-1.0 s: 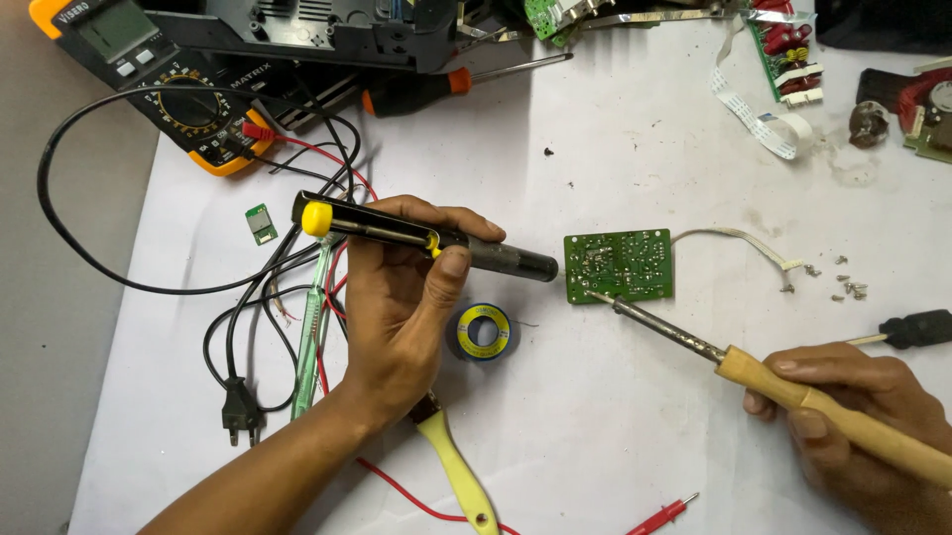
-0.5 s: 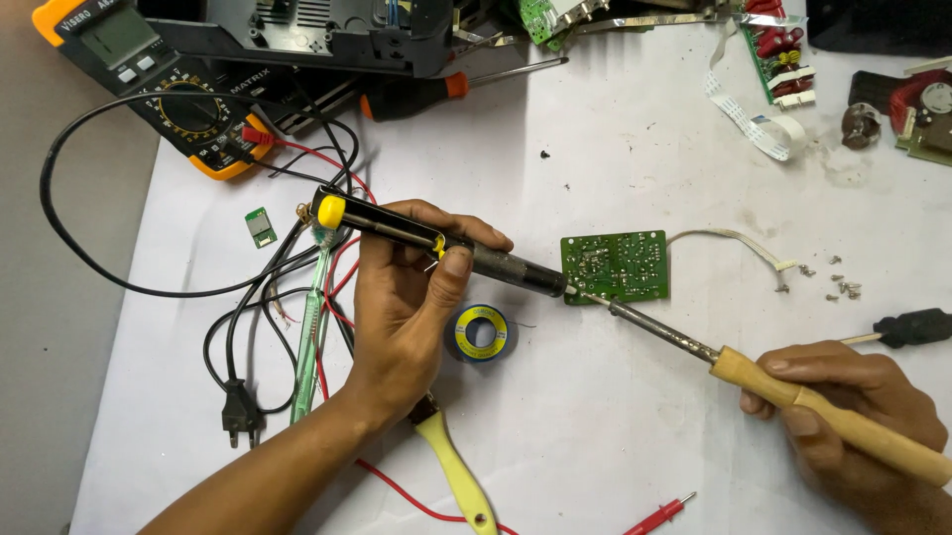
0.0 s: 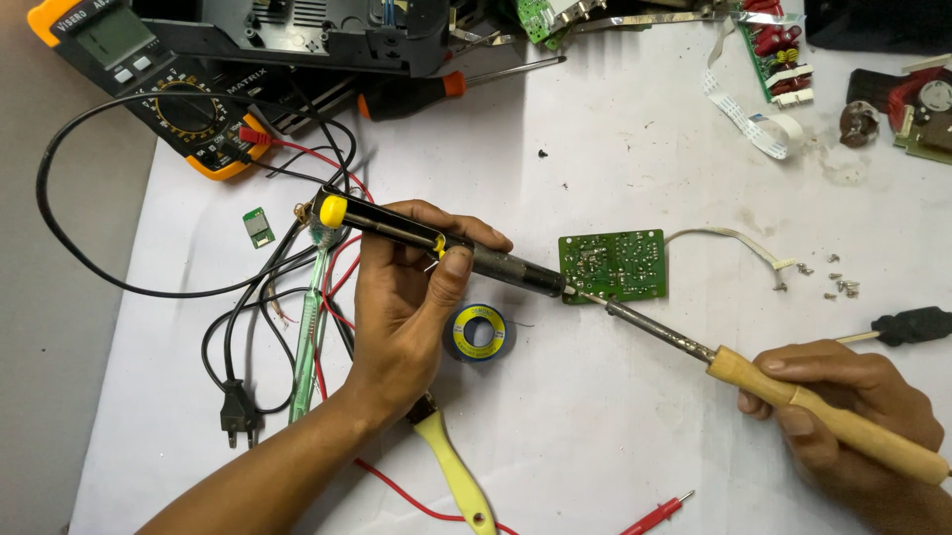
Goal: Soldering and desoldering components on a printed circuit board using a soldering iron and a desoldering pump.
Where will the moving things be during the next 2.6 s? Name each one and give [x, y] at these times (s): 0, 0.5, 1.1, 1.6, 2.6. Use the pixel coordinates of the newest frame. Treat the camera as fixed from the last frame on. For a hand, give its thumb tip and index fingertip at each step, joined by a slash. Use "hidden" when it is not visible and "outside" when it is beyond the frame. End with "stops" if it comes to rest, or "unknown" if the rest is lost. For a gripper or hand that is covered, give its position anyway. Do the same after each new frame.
black and yellow desoldering pump: [442, 245] [442, 245] [444, 247] [374, 223] [303, 248]
left hand: [462, 255]/[448, 229] [462, 255]/[447, 229] [465, 257]/[450, 230] [347, 213]/[354, 164] [234, 233]/[312, 275]

